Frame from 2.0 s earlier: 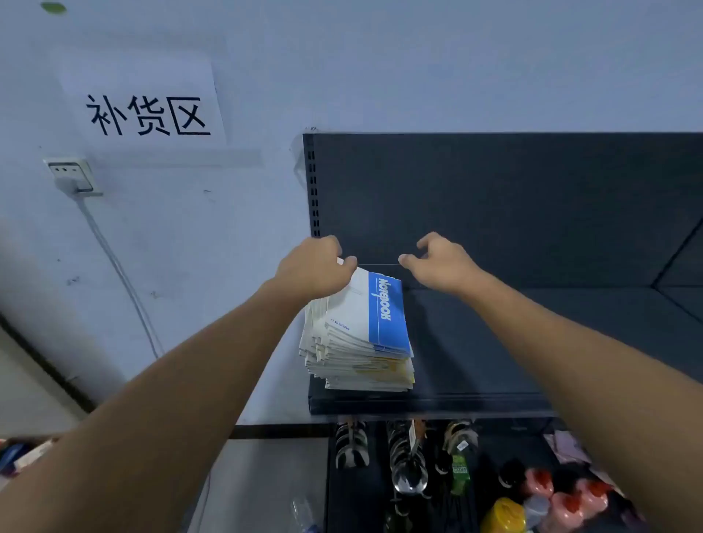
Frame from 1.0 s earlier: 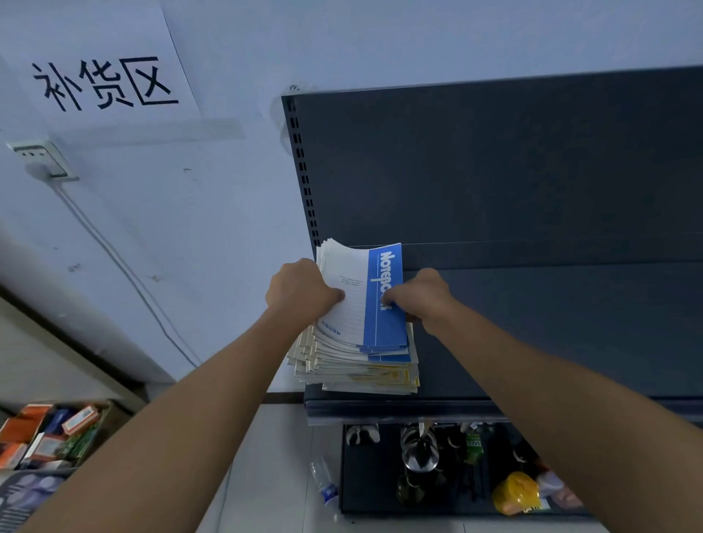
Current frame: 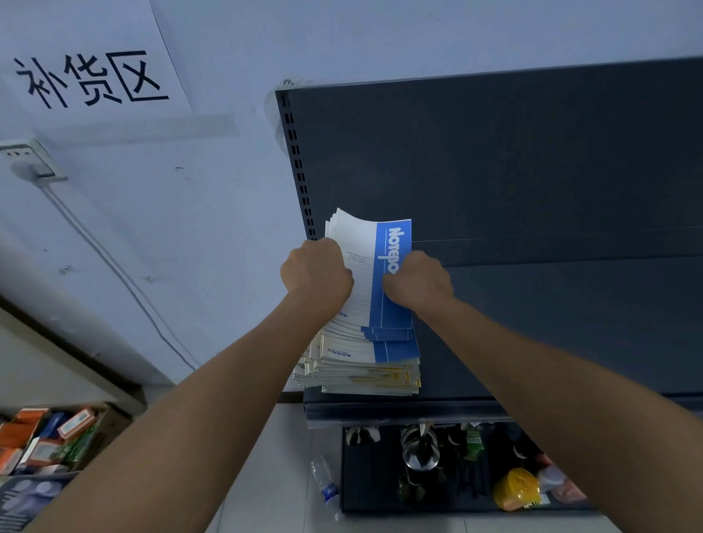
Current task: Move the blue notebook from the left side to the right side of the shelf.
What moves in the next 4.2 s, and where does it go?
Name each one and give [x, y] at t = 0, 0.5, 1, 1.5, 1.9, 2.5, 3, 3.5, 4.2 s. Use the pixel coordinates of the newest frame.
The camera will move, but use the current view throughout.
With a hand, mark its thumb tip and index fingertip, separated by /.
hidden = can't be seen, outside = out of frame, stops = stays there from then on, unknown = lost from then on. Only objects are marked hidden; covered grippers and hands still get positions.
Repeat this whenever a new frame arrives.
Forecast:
stack of blue and white notebooks: [368, 277] [367, 267] [429, 280] outside outside outside outside outside outside
left hand: [342, 264]/[329, 264] [332, 262]/[334, 262] [397, 251]/[378, 247] [653, 276]/[617, 280] outside outside outside outside outside
right hand: [388, 277]/[397, 276] [384, 270]/[388, 266] [443, 268]/[452, 267] outside outside outside outside outside outside

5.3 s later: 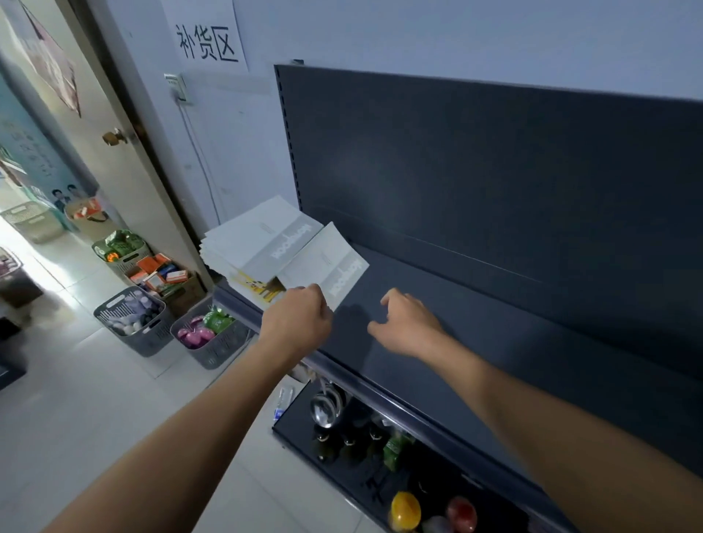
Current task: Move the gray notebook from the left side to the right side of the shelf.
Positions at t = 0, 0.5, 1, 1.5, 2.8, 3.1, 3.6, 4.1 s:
stack of gray and white notebooks: [288, 251] [291, 246] [288, 245] [253, 229] [269, 207] [269, 215] [274, 206] [285, 221]
left hand: [320, 303]/[317, 307] [298, 238]/[291, 235] [302, 233]/[298, 229] [259, 219]/[250, 214] [277, 198]/[268, 197] [272, 207]/[262, 204] [281, 193]/[266, 207] [306, 208]/[313, 209]
right hand: [370, 322]/[385, 307] [337, 265]/[345, 268] [328, 261]/[340, 269] [290, 242]/[306, 251] [286, 222]/[308, 227] [301, 235]/[308, 231] [304, 218]/[318, 217] [320, 231]/[334, 233]

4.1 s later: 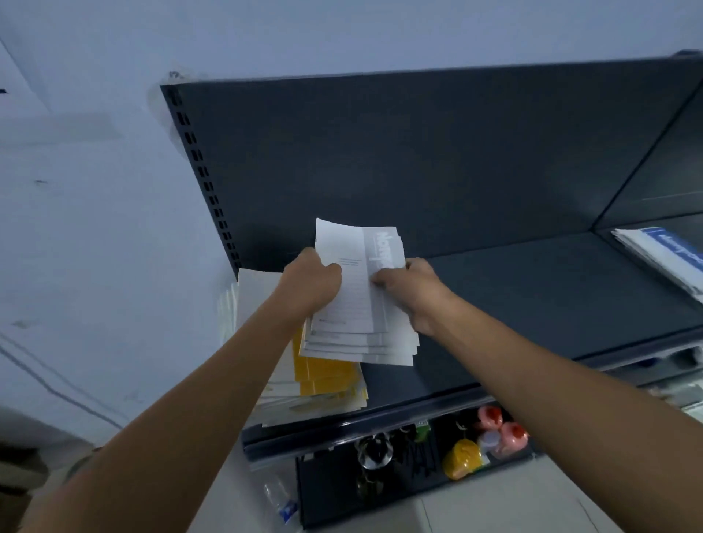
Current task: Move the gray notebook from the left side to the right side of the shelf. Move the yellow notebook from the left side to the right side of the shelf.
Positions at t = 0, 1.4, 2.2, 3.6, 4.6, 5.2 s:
stack of gray and white notebooks: [360, 291] outside outside outside outside hidden
left hand: [331, 264]/[328, 262] outside outside outside [665, 277]/[641, 275] [553, 410]/[540, 408]
right hand: [373, 280]/[378, 273] outside outside outside [680, 260]/[663, 253] [545, 329]/[526, 316]

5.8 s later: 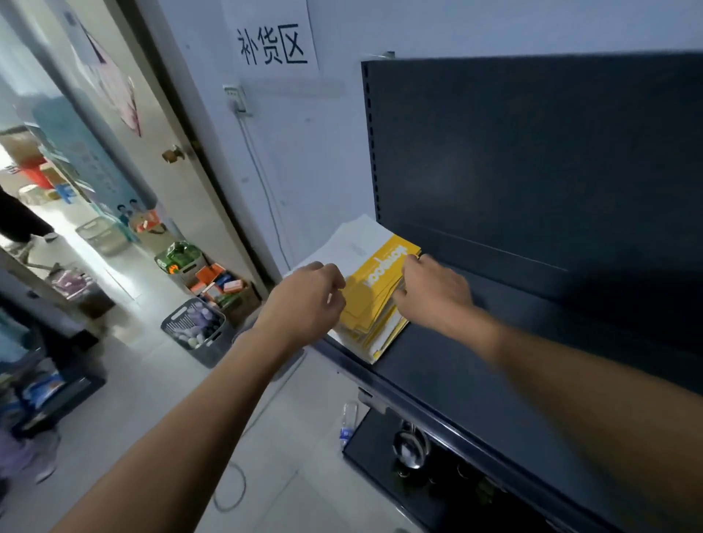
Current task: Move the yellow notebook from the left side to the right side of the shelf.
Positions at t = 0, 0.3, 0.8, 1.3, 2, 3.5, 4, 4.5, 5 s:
stack of yellow and white notebooks: [354, 269] [354, 269] [352, 269] [361, 265] [372, 257] [377, 266] [603, 369] outside hidden
left hand: [337, 290]/[341, 283] [348, 247]/[350, 240] [346, 242]/[341, 229] [353, 252]/[342, 234] [350, 248]/[336, 235] [379, 232]/[379, 229] [597, 312]/[579, 290] outside unknown
right hand: [403, 285]/[411, 274] [408, 266]/[424, 253] [358, 278]/[377, 283] [379, 274]/[392, 272] [391, 267]/[400, 266] [393, 273]/[398, 261] [664, 365]/[696, 375] outside unknown

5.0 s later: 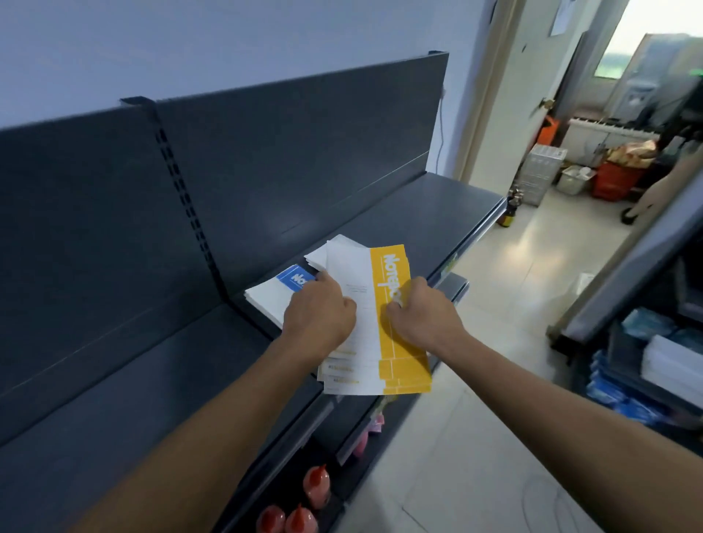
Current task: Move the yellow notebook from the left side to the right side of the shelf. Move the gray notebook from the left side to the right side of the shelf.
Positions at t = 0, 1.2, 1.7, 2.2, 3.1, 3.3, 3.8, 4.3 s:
stack of yellow and white notebooks: [371, 319] [444, 224] [413, 221] [406, 224] [411, 221] [411, 221] hidden hidden
left hand: [344, 292]/[322, 283] [413, 219]/[412, 223] [388, 232]/[368, 228] [382, 236]/[365, 233] [338, 233]/[327, 239] [308, 260]/[298, 266] [114, 503]/[98, 513] outside
right hand: [394, 299]/[410, 295] [443, 221]/[440, 217] [413, 217]/[403, 212] [406, 227]/[398, 216] [357, 218]/[342, 205] [333, 243]/[313, 231] [177, 420]/[133, 410] outside

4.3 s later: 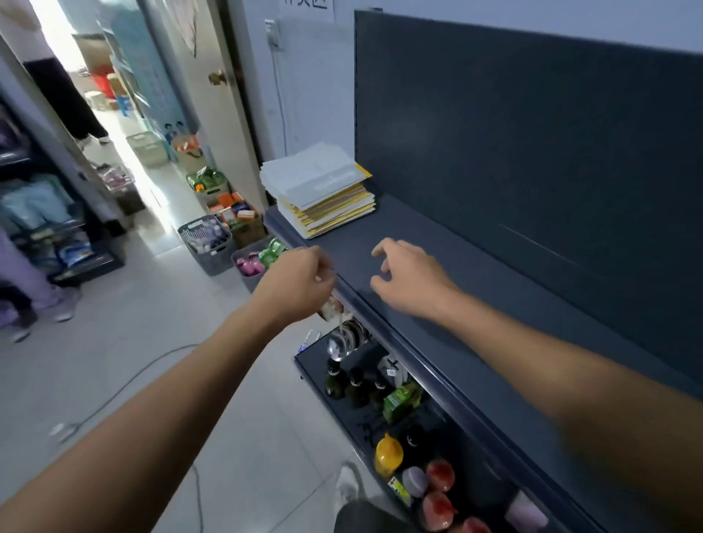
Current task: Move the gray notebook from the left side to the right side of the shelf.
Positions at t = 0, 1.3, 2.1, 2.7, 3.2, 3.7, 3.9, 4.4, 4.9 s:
stack of gray and white notebooks: [313, 174] [313, 174] [317, 184] [317, 194] [316, 199] [331, 196] [333, 195] [335, 185] [332, 180]
left hand: [329, 269]/[330, 270] [305, 150]/[310, 148] [309, 158]/[305, 149] [306, 166]/[298, 158] [308, 163]/[302, 151] [313, 152]/[303, 156] [316, 156]/[309, 156] [318, 151]/[314, 148] [314, 143]/[309, 144]
right hand: [374, 274]/[373, 252] [339, 171]/[353, 170] [321, 176]/[338, 177] [321, 184]/[330, 186] [319, 187]/[327, 184] [343, 188]/[360, 198] [339, 183]/[353, 193] [334, 178]/[341, 176] [334, 173]/[348, 181]

